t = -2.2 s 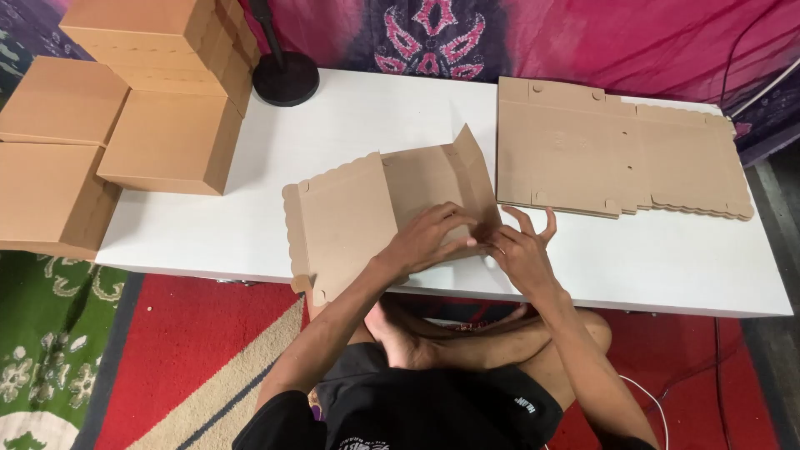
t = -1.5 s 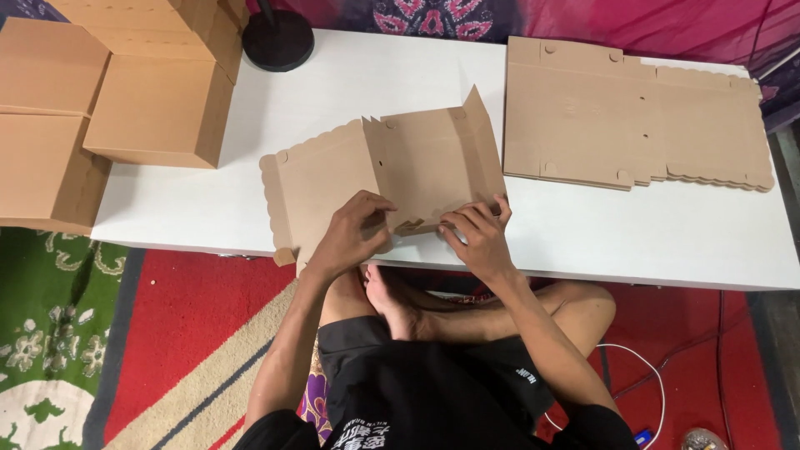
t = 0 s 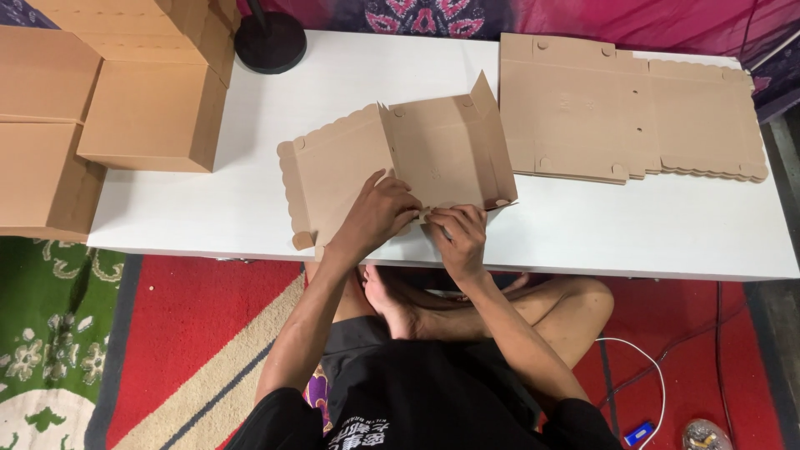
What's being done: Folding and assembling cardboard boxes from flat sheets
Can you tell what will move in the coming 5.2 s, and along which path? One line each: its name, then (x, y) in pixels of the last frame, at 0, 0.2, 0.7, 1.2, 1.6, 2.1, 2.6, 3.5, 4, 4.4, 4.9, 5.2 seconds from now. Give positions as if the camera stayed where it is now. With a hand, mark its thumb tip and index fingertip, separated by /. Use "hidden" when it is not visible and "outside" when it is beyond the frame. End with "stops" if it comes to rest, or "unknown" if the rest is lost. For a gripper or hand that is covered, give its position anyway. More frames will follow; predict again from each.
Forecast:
brown cardboard box with scalloped lid: (398, 162) (396, 159) (397, 158) (397, 159) (396, 159) (396, 161) (397, 160) (358, 174) (394, 185) (496, 164) (484, 177) (485, 173)
left hand: (414, 216)/(416, 211) (414, 213)/(416, 206) (415, 214)/(417, 208) (415, 221)/(417, 212) (413, 220)/(414, 213) (408, 214)/(409, 209) (412, 208)/(412, 206) (306, 205)/(326, 185) (340, 180)/(354, 176) (400, 239)/(403, 228) (406, 219)/(404, 212) (406, 215)/(403, 211)
right hand: (428, 212)/(428, 219) (427, 215)/(427, 220) (426, 213)/(426, 218) (422, 209)/(425, 215) (422, 210)/(427, 210) (419, 212)/(423, 213) (425, 214)/(423, 212) (452, 163)/(447, 157) (453, 160)/(456, 161) (556, 181)/(558, 178) (476, 236)/(478, 223) (460, 260)/(462, 231)

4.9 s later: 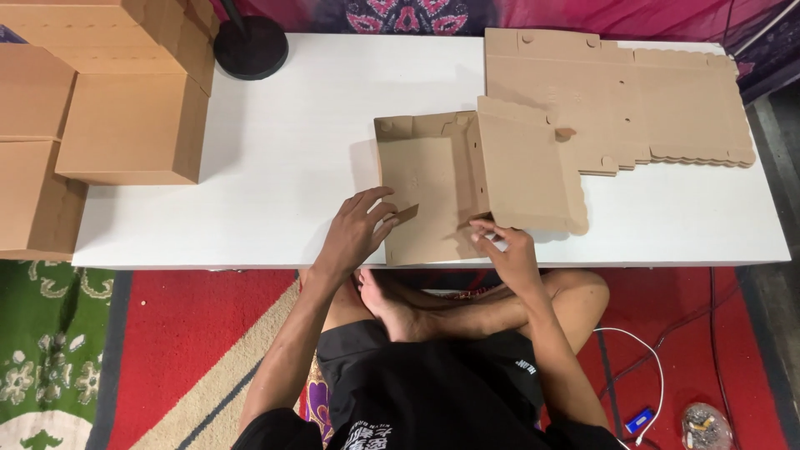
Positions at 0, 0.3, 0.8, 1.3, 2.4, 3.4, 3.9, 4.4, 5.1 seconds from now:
brown cardboard box with scalloped lid: (472, 177) (474, 174) (476, 166) (473, 154) (474, 152) (478, 148) stops
left hand: (396, 223)/(394, 216) (396, 219)/(393, 215) (410, 229)/(404, 227) (416, 224)/(413, 219) (400, 219)/(402, 213) (405, 228)/(406, 218) (399, 222)/(398, 211) (402, 213)/(393, 215) (490, 199)/(490, 198)
right hand: (468, 237)/(469, 223) (453, 261)/(453, 233) (469, 222)/(467, 221) (447, 215)/(448, 205) (404, 214)/(402, 221) (409, 211)/(413, 220) (404, 212)/(411, 214) (415, 208)/(414, 216) (493, 203)/(498, 202)

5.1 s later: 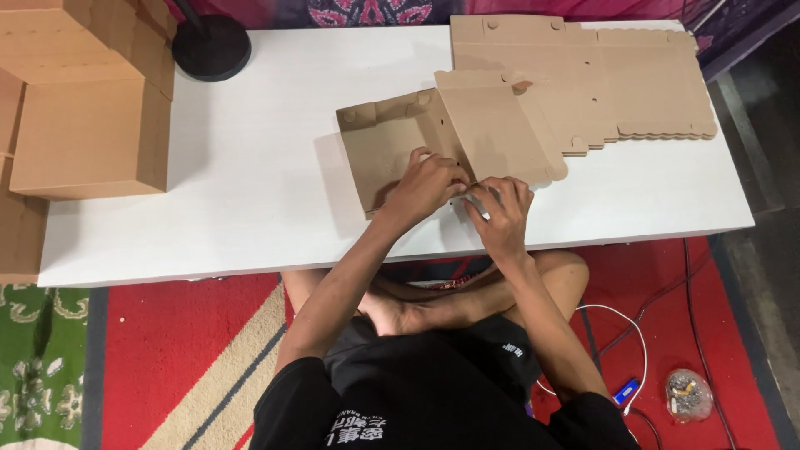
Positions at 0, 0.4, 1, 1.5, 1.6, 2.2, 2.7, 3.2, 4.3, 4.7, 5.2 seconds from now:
brown cardboard box with scalloped lid: (448, 140) (446, 142) (444, 141) (443, 139) (443, 139) (437, 139) (434, 143) (435, 145) (402, 153) stops
left hand: (461, 191)/(461, 190) (445, 182)/(448, 188) (443, 178)/(440, 190) (443, 180)/(442, 191) (442, 180)/(441, 192) (439, 201)/(444, 198) (436, 197)/(440, 193) (432, 190)/(437, 188) (444, 214)/(458, 197) stops
right hand: (464, 195)/(469, 194) (459, 189)/(460, 206) (456, 191)/(451, 205) (452, 188)/(452, 204) (450, 187)/(452, 204) (450, 190)/(453, 185) (456, 187)/(455, 191) (450, 186)/(450, 193) (529, 185)/(520, 194) (511, 189)/(507, 185) (519, 191)/(517, 186)

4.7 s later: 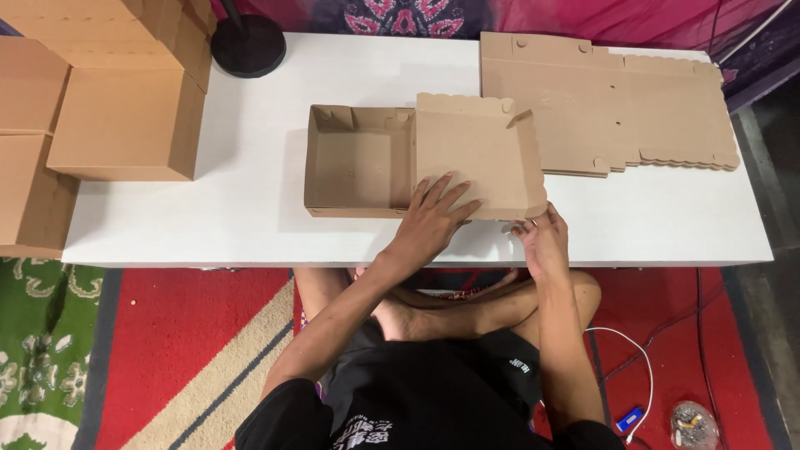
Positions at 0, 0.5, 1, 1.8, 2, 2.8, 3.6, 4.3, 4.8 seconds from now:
brown cardboard box with scalloped lid: (422, 160) (422, 159) (417, 158) (399, 153) (398, 153) (397, 150) (396, 150) (391, 153) (391, 177)
left hand: (467, 220)/(478, 204) (464, 218)/(477, 207) (478, 218)/(481, 202) (487, 198)/(493, 200) (486, 191)/(492, 192) (485, 196)/(487, 207) (488, 212)/(489, 210) (478, 214)/(477, 213) (445, 274)/(451, 273)
right hand: (533, 204)/(529, 200) (541, 205)/(539, 200) (517, 210)/(514, 192) (498, 205)/(499, 210) (502, 203)/(499, 206) (501, 197)/(495, 206) (500, 205)/(506, 208) (487, 210)/(493, 216) (481, 181)/(495, 147)

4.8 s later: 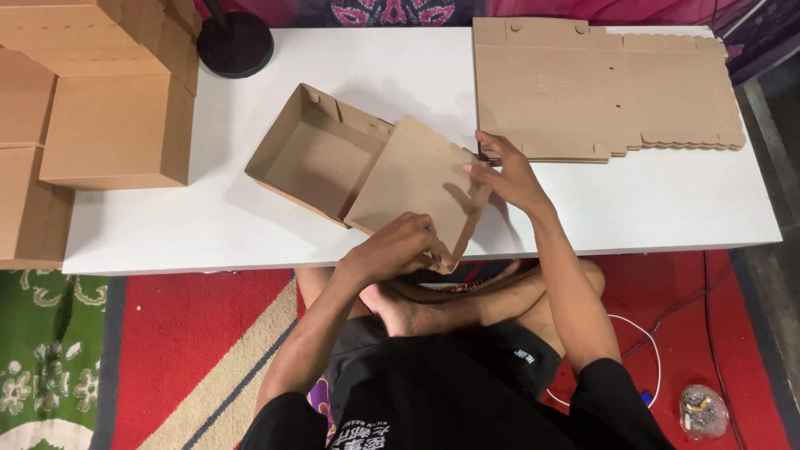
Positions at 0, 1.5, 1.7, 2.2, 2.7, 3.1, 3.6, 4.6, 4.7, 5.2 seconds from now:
brown cardboard box with scalloped lid: (372, 172) (372, 125) (373, 122) (372, 120) (370, 121) (369, 120) (373, 120) (364, 124) stops
left hand: (432, 269)/(438, 267) (359, 234)/(355, 234) (358, 230)/(354, 228) (357, 230)/(355, 230) (360, 230)/(359, 228) (357, 231)/(358, 226) (354, 230)/(354, 224) (346, 232)/(350, 227) (358, 239)/(351, 228) (337, 226)/(337, 226)
right hand: (464, 171)/(477, 135) (379, 233)/(377, 239) (377, 228)/(374, 235) (369, 229)/(367, 235) (371, 230)/(367, 232) (371, 235)/(366, 227) (366, 229)/(362, 228) (349, 227)/(350, 219) (347, 223)/(354, 222) (346, 218)/(348, 224)

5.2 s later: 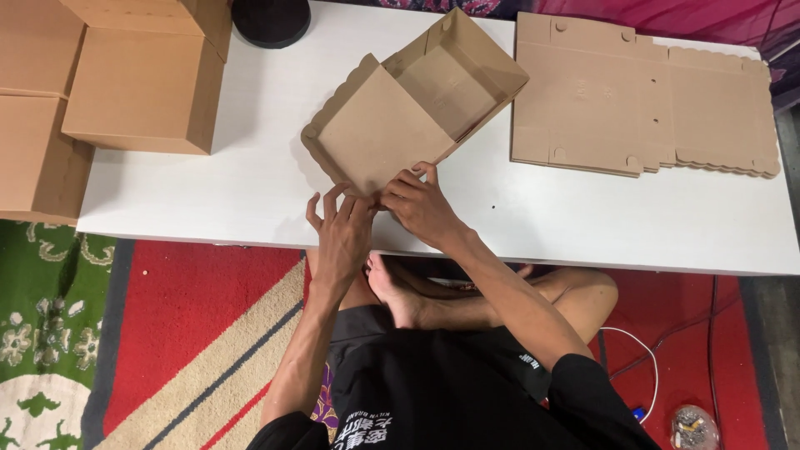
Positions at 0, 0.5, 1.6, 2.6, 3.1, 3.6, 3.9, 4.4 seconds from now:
brown cardboard box with scalloped lid: (414, 106) (411, 109) (413, 146) (430, 171) (440, 173) stops
left hand: (374, 206)/(374, 205) (344, 203)/(355, 199) (373, 186)/(382, 197) (379, 198)/(369, 182) (404, 163)/(385, 120) (408, 183)/(380, 141) (425, 230)/(397, 174) (399, 233)/(396, 181)
right hand: (384, 199)/(385, 205) (408, 174)/(400, 187) (493, 173)/(491, 167) (479, 183)/(498, 167) (487, 167)/(499, 131) (458, 209)/(478, 165) (463, 206)/(478, 171) (465, 230)/(479, 187)

